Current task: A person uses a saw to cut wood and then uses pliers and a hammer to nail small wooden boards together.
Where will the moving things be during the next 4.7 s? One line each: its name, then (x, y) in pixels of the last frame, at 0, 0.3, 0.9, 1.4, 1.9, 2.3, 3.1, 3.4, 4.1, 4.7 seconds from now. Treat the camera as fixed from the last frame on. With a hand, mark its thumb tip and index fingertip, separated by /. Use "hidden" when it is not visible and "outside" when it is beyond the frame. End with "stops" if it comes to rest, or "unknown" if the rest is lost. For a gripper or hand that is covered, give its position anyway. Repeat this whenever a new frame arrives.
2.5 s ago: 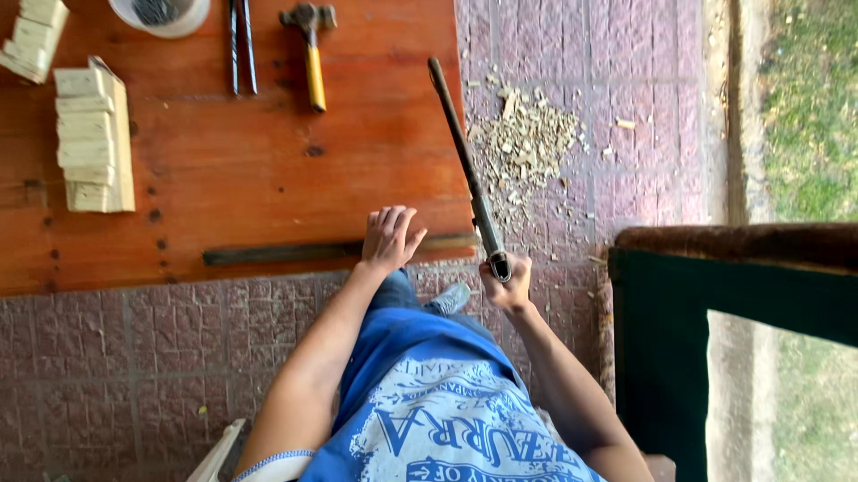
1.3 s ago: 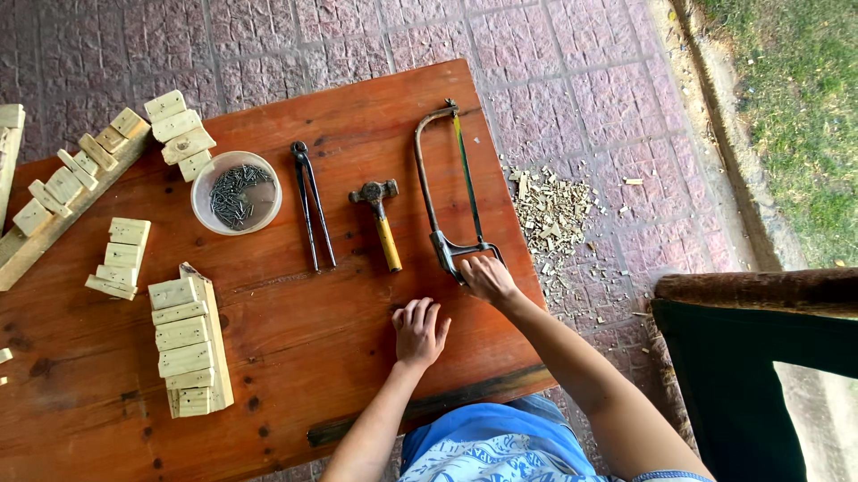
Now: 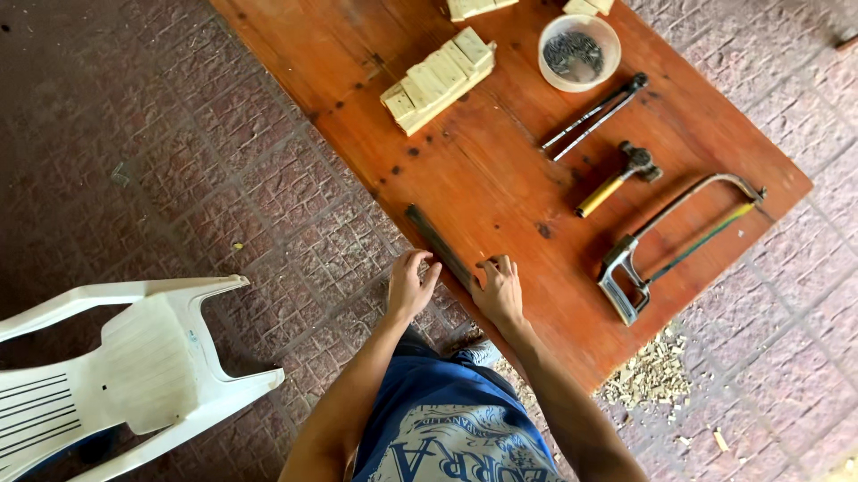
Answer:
black long-handled pincers: (597, 115) (597, 115) (597, 115) (597, 115) (597, 115) (597, 115) (608, 108) (582, 134) (498, 133) (454, 88)
left hand: (440, 266)/(431, 257) (383, 242)/(376, 235) (383, 179)/(382, 174) (450, 143)/(450, 139) (462, 146)/(468, 140) (517, 129)/(525, 119) (528, 136)/(532, 124) (527, 135)/(531, 122) (466, 102)/(469, 101) (391, 52)/(392, 51)
right hand: (473, 278)/(478, 267) (432, 249)/(438, 239) (449, 207)/(456, 206) (475, 159)/(482, 153) (476, 153)/(482, 157) (505, 155)/(511, 157) (580, 118)/(602, 126) (564, 135)/(573, 149) (480, 142)/(490, 128) (438, 96)/(457, 77)

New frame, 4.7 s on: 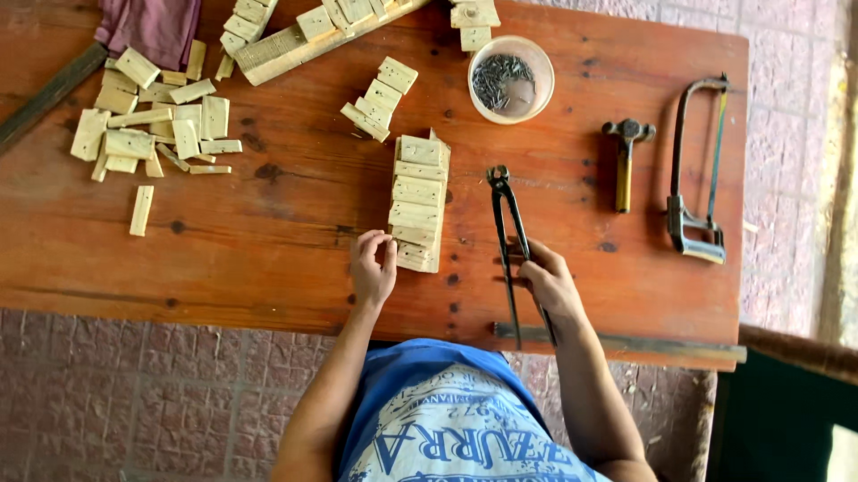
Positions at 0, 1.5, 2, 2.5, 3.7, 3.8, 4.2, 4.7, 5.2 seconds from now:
black long-handled pincers: (513, 248) (456, 259) (467, 263) (470, 285) (478, 285) (476, 284) (485, 278) (495, 277) (494, 292)
left hand: (393, 242)/(390, 239) (407, 281)/(391, 234) (418, 273)/(394, 233) (419, 270)/(406, 243) (416, 256)/(410, 238) (410, 241)/(410, 229) (422, 212)/(412, 198) (424, 211)/(412, 198) (432, 221)/(433, 222)
right hand: (517, 273)/(506, 235) (457, 301)/(454, 255) (468, 291)/(470, 259) (465, 313)/(468, 280) (471, 283)/(462, 274) (465, 280)/(460, 274) (475, 272)/(467, 272) (482, 274)/(470, 266) (490, 292)/(473, 268)

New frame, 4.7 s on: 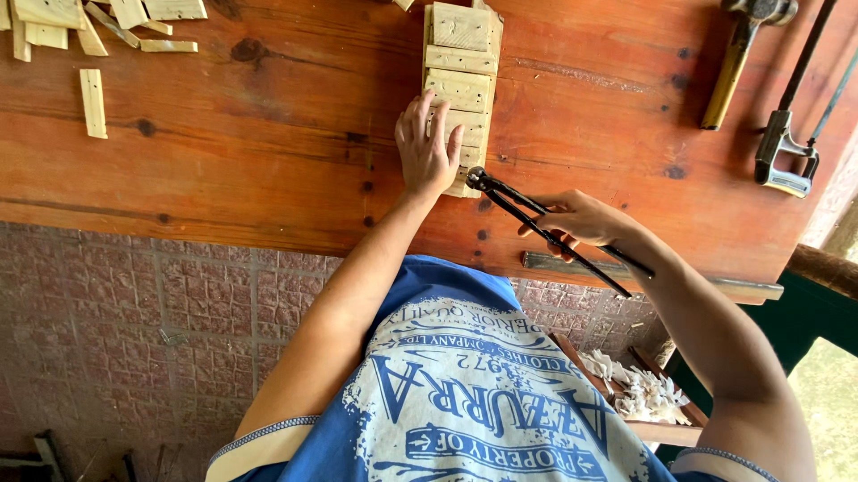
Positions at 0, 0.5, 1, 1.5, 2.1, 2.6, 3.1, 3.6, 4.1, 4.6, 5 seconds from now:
black long-handled pincers: (550, 225) (548, 247) (531, 265) (531, 243) (564, 232) (590, 206) (597, 186) (600, 168) (569, 186) (513, 227) (499, 245)
small metal nail: hidden hidden (465, 163) (466, 157) (518, 116) (576, 11) outside hidden hidden hidden hidden
left hand: (464, 125)/(449, 105) (478, 149)/(476, 145) (467, 160)/(466, 165) (459, 155)/(461, 162) (512, 123)/(518, 118) (581, 10)/(575, 12) outside outside (428, 88)/(428, 89) (435, 178)/(419, 149) (447, 198)/(421, 148)
right hand: (536, 222)/(518, 205) (544, 248)/(524, 212) (522, 265)/(511, 217) (530, 251)/(516, 210) (562, 230)/(559, 194) (590, 201)/(586, 168) (592, 188)/(584, 149) (597, 175)/(585, 133) (565, 191)/(550, 149) (500, 234)/(491, 200) (493, 251)/(481, 214)

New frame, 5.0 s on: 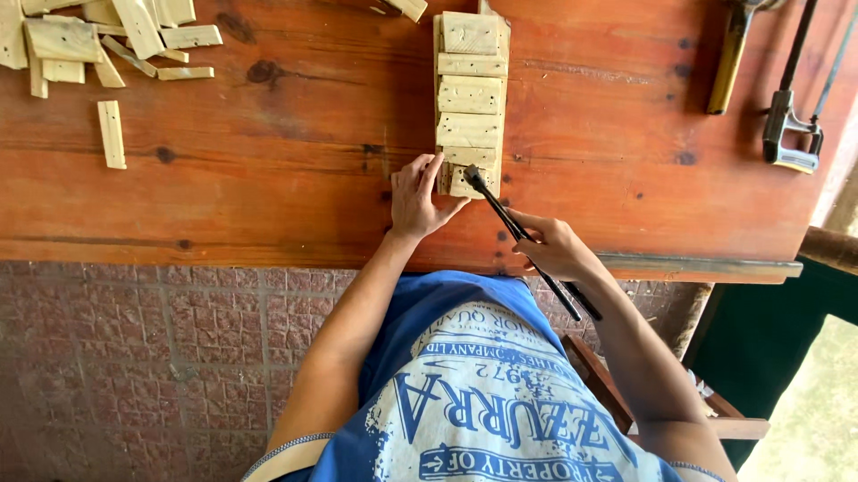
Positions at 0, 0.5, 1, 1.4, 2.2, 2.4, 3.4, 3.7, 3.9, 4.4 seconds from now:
black long-handled pincers: (527, 241) (518, 240) (523, 230) (541, 220) (545, 215) (546, 225) (553, 269) (548, 272) (545, 266) (541, 259)
short wooden beam with nailed slats: (471, 104) (470, 105) (471, 103) (476, 108) (479, 105) (479, 106) (487, 121) stops
left hand: (470, 200)/(442, 153) (470, 198)/(448, 157) (463, 185)/(448, 154) (461, 187)/(450, 153) (456, 181)/(450, 148) (459, 184)/(449, 150) (485, 192)/(481, 146) (488, 201)/(482, 150) stops
right hand: (522, 247)/(506, 212) (501, 239)/(491, 210) (501, 226)/(496, 222) (521, 216)/(510, 196) (527, 214)/(512, 198) (533, 226)/(514, 207) (543, 266)/(535, 234) (534, 268)/(527, 234) (535, 265)/(529, 231) (532, 259)/(521, 227)

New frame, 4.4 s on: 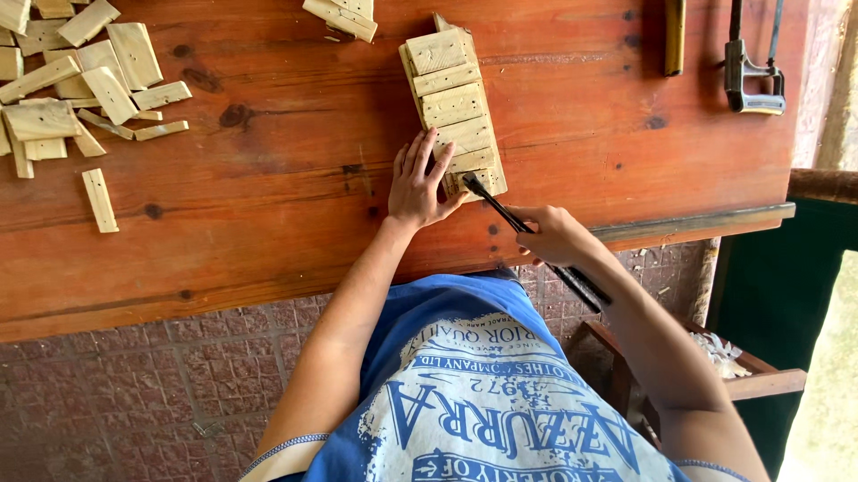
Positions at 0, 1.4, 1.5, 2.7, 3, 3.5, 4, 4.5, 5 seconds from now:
black long-handled pincers: (531, 238) (556, 211) (557, 215) (556, 192) (561, 168) (565, 130) (561, 116) (553, 125) (519, 172)
small metal nail: hidden hidden hidden (494, 106) (502, 76) outside outside hidden hidden
left hand: (469, 192)/(454, 143) (470, 187)/(459, 138) (470, 186)/(459, 138) (496, 97)/(492, 109) (505, 66)/(499, 80) outside outside (468, 3)/(464, 10) (416, 139)/(419, 143)
right hand: (522, 240)/(506, 212) (543, 209)/(528, 194) (547, 216)/(531, 196) (554, 201)/(537, 164) (558, 176)/(544, 137) (557, 124)/(546, 99) (552, 108)/(534, 93) (546, 117)/(528, 101) (514, 176)/(496, 149)

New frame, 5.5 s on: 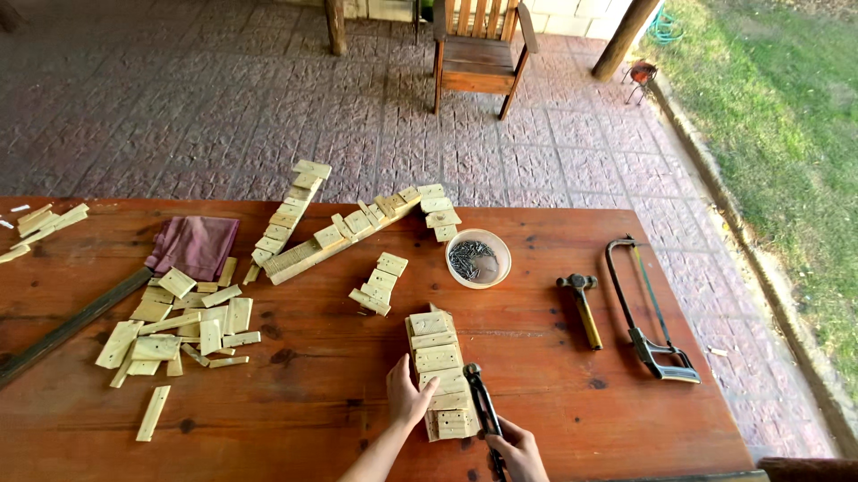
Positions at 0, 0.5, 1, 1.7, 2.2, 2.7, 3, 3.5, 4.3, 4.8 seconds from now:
black long-handled pincers: (489, 428) (505, 447) (500, 469) (511, 465) (518, 465) (523, 447) (515, 437) (509, 432) (531, 419) (538, 427)
left hand: (436, 377)/(405, 352) (433, 376)/(413, 354) (429, 384)/(413, 362) (433, 391)/(415, 371) (441, 391)/(426, 369) (456, 377)/(444, 360) (449, 371)/(446, 361) (456, 373)/(445, 357) stops
right hand: (488, 437)/(478, 415) (503, 451)/(495, 433) (494, 465)/(483, 448) (500, 466)/(492, 435) (503, 457)/(492, 444) (497, 433)/(502, 439) (492, 420)/(493, 423) (483, 412)/(483, 419) (509, 411)/(499, 416) (516, 419)/(505, 419)

